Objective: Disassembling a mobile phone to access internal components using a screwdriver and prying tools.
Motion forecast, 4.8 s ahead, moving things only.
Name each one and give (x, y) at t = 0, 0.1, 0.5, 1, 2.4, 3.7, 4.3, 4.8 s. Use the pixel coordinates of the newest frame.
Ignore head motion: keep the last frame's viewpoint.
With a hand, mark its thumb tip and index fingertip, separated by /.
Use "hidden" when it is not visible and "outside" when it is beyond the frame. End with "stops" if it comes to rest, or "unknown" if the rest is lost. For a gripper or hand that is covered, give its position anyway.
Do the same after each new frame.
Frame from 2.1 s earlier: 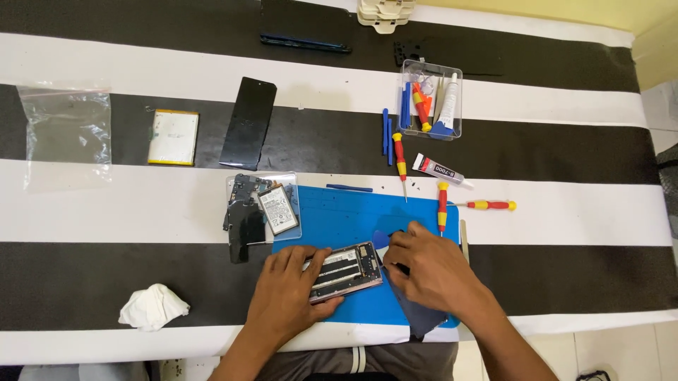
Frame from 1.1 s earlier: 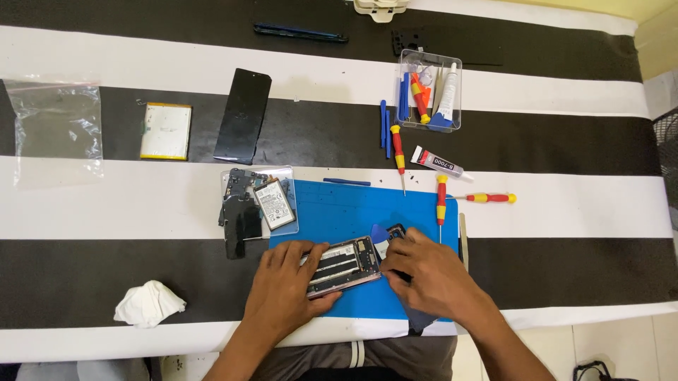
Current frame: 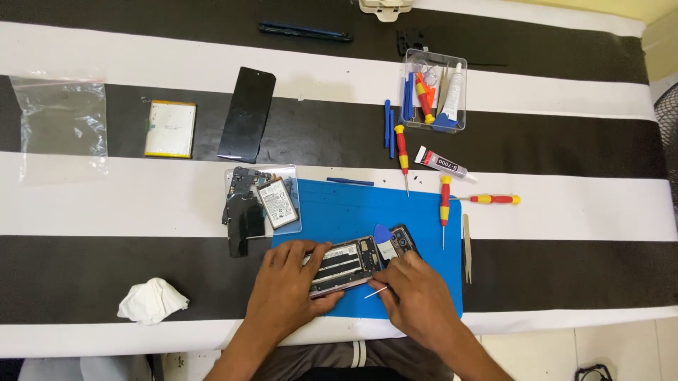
opened phone body: (337, 268) (337, 268) (335, 269) (339, 263) (331, 287) (333, 270) stops
small black screwdriver: (385, 288) (384, 281) (382, 276) hidden (402, 197) stops
left hand: (340, 291)/(328, 245) (340, 292)/(328, 246) (340, 292)/(328, 245) (333, 288)/(337, 238) (307, 286)/(363, 299) (298, 237)/(326, 219) stops
right hand: (372, 285)/(375, 277) (370, 283)/(374, 276) (373, 279)/(375, 273) (443, 256)/(435, 245) (580, 65)/(583, 30) (587, 219)/(591, 193) (424, 209)/(431, 195) (443, 197)/(456, 184)

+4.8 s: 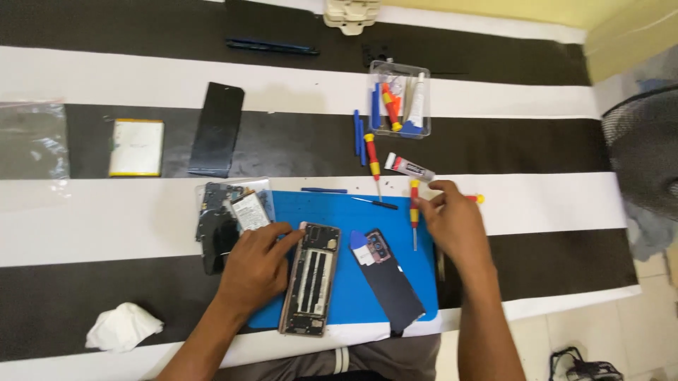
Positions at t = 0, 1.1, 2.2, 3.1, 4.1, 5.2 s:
opened phone body: (310, 279) (327, 286) (322, 274) (318, 270) (320, 277) (347, 268)
red and yellow screwdriver: (414, 205) (480, 305) (348, 198) (360, 208) (352, 214) (407, 226)
left hand: (278, 245)/(304, 231) (414, 346)/(411, 348) (320, 264)/(307, 240) (315, 260)/(324, 234) (313, 258)/(323, 231) (342, 278)/(306, 241)
right hand: (418, 201)/(429, 187) (478, 307)/(528, 269) (339, 203)/(338, 193) (350, 216)/(358, 188) (350, 220)/(358, 203) (403, 219)/(410, 192)

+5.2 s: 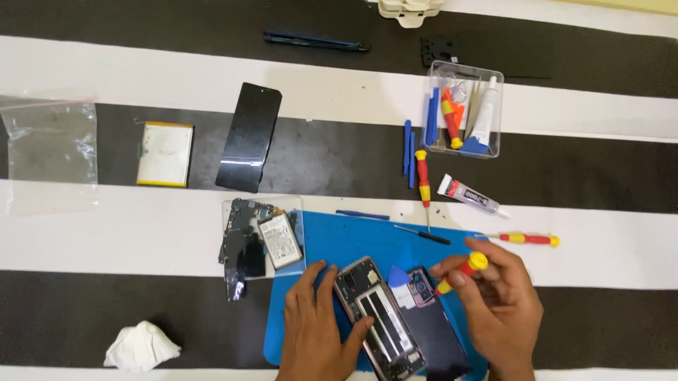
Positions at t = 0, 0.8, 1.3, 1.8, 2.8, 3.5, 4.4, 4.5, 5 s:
opened phone body: (379, 321) (377, 330) (379, 326) (377, 325) (356, 319) stops
red and yellow screwdriver: (458, 276) (428, 248) (409, 239) (405, 234) stops
metal tweezers: (503, 306) (503, 306) (503, 306) (500, 299) (496, 287) (398, 245) (390, 238) (398, 231) (396, 249)
left hand: (371, 317)/(335, 269) (366, 313)/(345, 270) (360, 302)/(350, 274) (372, 309)/(342, 264) (384, 331)/(347, 271) stops
right hand: (456, 274)/(468, 241) (424, 255)/(444, 250) (411, 257)/(426, 246) (399, 135)/(415, 119) (483, 288)/(506, 296) (392, 253)/(393, 243) (387, 244)/(392, 238) (394, 236)/(399, 228) (389, 260)/(397, 247)

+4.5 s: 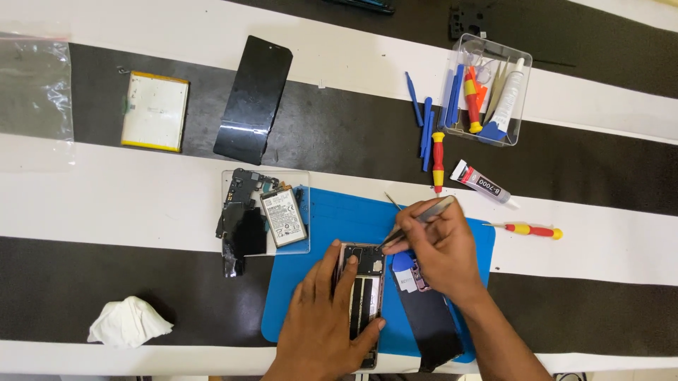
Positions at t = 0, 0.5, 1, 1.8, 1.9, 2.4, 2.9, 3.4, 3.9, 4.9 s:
metal tweezers: (420, 220) (421, 241) (413, 242) (417, 238) (415, 239) (416, 243) (416, 240) (418, 240) (415, 242) (411, 247)
right hand: (404, 222)/(410, 214) (401, 248)/(411, 235) (396, 247)/(403, 237) (400, 243)/(409, 237) (399, 245)/(409, 238) (399, 247)/(409, 240) (399, 244)/(409, 238) (400, 242)/(412, 238) (397, 242)/(408, 237) (394, 245)/(404, 242)

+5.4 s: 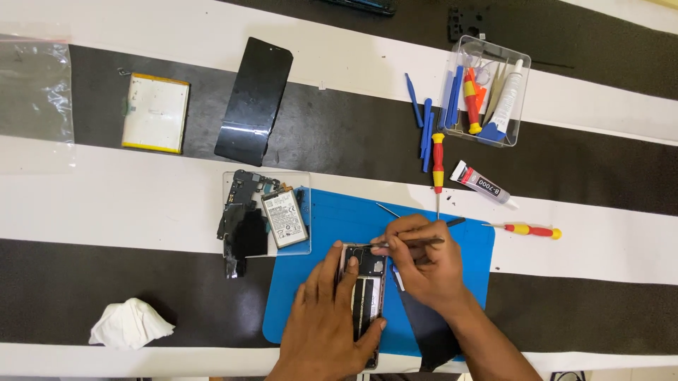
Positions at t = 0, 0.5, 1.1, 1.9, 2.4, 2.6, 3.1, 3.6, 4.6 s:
metal tweezers: (410, 243) (415, 245) (418, 247) (413, 244) (425, 246) (423, 247) (422, 250) stops
right hand: (391, 242)/(397, 236) (395, 241)/(409, 250) (396, 244)/(404, 248) (391, 241)/(401, 246) (404, 241)/(412, 247) (402, 243)/(412, 248) (401, 248)/(406, 248) stops

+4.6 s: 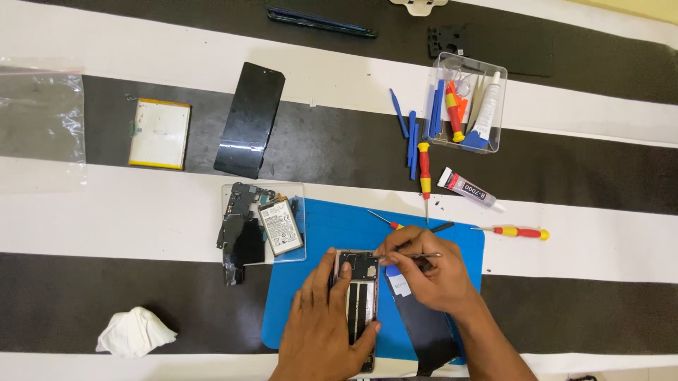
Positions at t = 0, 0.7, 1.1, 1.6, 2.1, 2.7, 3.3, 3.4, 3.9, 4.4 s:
metal tweezers: (408, 256) (403, 262) (401, 255) (403, 252) (404, 253) (406, 253) (406, 257) (408, 258) (406, 254) (417, 242)
right hand: (392, 256)/(393, 256) (384, 264)/(388, 261) (381, 258)/(387, 256) (385, 257)/(391, 254) (385, 255)/(388, 253) (386, 255)/(392, 255) (387, 260)/(393, 255) (388, 259)/(394, 254) (387, 258)/(394, 251) (401, 246)/(407, 241)

